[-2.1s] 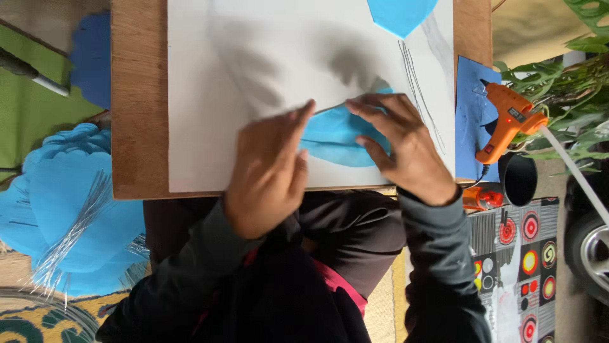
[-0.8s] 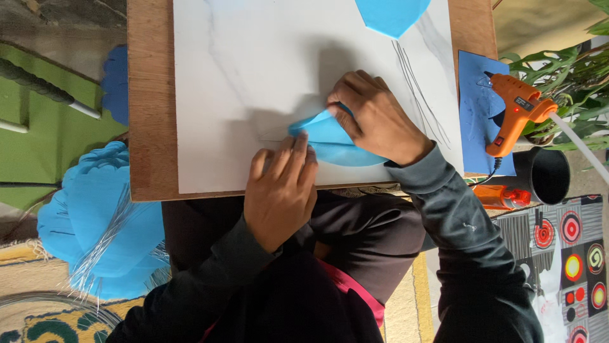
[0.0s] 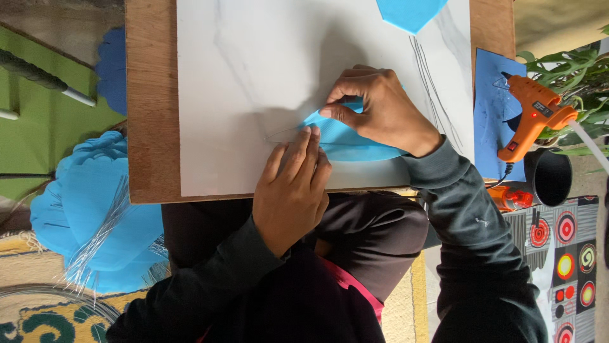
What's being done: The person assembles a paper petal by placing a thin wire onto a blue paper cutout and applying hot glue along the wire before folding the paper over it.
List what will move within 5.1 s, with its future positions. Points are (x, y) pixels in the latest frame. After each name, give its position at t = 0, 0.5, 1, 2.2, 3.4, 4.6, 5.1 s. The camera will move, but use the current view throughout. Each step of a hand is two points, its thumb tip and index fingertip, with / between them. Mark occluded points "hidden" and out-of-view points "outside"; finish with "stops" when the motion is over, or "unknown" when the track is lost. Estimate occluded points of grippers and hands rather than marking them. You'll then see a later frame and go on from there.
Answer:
blue paper petal with wire ribs: (350, 131) (351, 131) (351, 130) (366, 123) (358, 129) (377, 128) (378, 118)
left hand: (321, 178)/(322, 153) (322, 180)/(321, 154) (319, 182)/(323, 165) (329, 182)/(337, 151) (331, 179)/(339, 143) (338, 180)/(347, 144) (358, 168)/(359, 137)
right hand: (323, 109)/(328, 109) (308, 119)/(311, 116) (318, 113)/(324, 104) (366, 83)/(383, 87) (329, 109)/(339, 105) (368, 164)/(369, 121) (418, 119)/(403, 96)

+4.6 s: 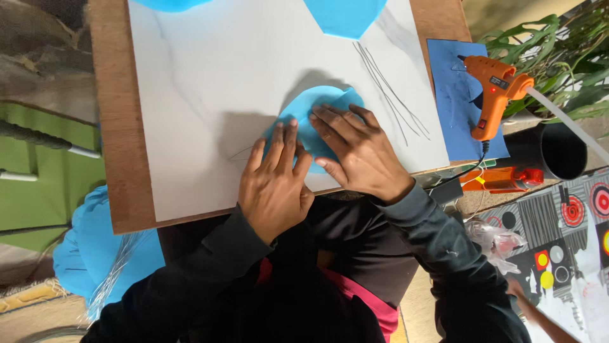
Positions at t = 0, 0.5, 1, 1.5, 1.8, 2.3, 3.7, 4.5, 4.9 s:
blue paper petal with wire ribs: (322, 129) (326, 120) (330, 124) (330, 122) (324, 126) (322, 126) (309, 84) (237, 129) (240, 139)
left hand: (300, 183)/(300, 149) (317, 169)/(312, 140) (317, 167)/(320, 123) (315, 168)/(318, 125) (316, 170)/(320, 124) (314, 168)/(317, 124) (275, 158)/(280, 119) (214, 171)/(153, 132) (286, 178)/(280, 145)
right hand: (313, 162)/(313, 123) (349, 113)/(335, 95) (326, 85)/(334, 84) (340, 100)/(339, 102) (326, 138)/(317, 111) (324, 136)/(323, 94) (335, 193)/(330, 155) (304, 147)/(314, 130) (303, 153)/(309, 140)

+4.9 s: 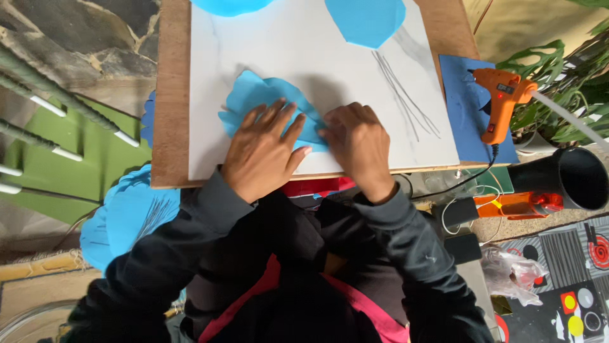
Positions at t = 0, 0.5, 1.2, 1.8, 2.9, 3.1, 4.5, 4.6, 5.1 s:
blue paper petal with wire ribs: (271, 112) (274, 117) (280, 119) (279, 119) (267, 135) stops
left hand: (308, 149)/(305, 118) (309, 154)/(297, 118) (300, 159)/(290, 120) (298, 160)/(291, 118) (250, 177)/(262, 157) (282, 196)/(293, 180) (363, 226)/(375, 215) (366, 226)/(372, 212) (310, 226)/(313, 236)
right hand: (324, 133)/(330, 121) (313, 123)/(304, 119) (278, 102)/(275, 99) (372, 84)/(372, 95) (358, 238)/(357, 222) (414, 273)/(414, 281) (437, 247)/(401, 210) (431, 247)/(389, 215) (355, 276)/(334, 243)

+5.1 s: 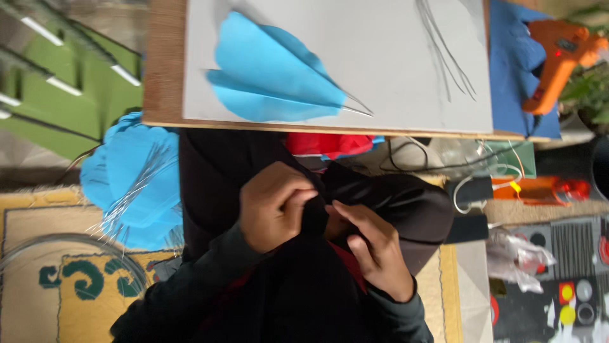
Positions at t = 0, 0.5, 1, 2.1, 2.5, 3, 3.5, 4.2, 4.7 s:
left hand: (309, 182)/(311, 193) outside (168, 145)/(161, 128) (273, 129)/(263, 97) (270, 121)/(262, 97) (291, 145)/(271, 94) (320, 121)/(290, 62) (316, 129)/(288, 71) (318, 125)/(283, 64)
right hand: (353, 242)/(335, 205) (408, 227)/(400, 189) (297, 139)/(293, 116) (271, 121)/(274, 96) (275, 124)/(273, 98) (294, 105)/(301, 75) (298, 109)/(300, 76) (300, 47)/(296, 39) (295, 46)/(299, 45)

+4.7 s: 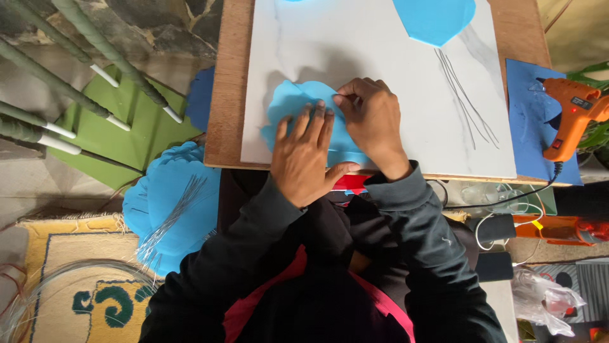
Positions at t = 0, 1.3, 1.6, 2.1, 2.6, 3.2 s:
blue paper petal with wire ribs: (314, 125) (327, 123) (328, 123) (327, 125) (325, 122) (321, 123)
left hand: (359, 166)/(330, 114) (359, 185)/(335, 114) (359, 184)/(336, 112) (353, 187)/(336, 117) (330, 181)/(330, 154) (301, 176)/(291, 146)
right hand: (338, 98)/(341, 97) (399, 159)/(399, 144) (400, 156)/(394, 142) (391, 163)/(375, 156) (396, 158)/(376, 149) (392, 158)/(373, 148)

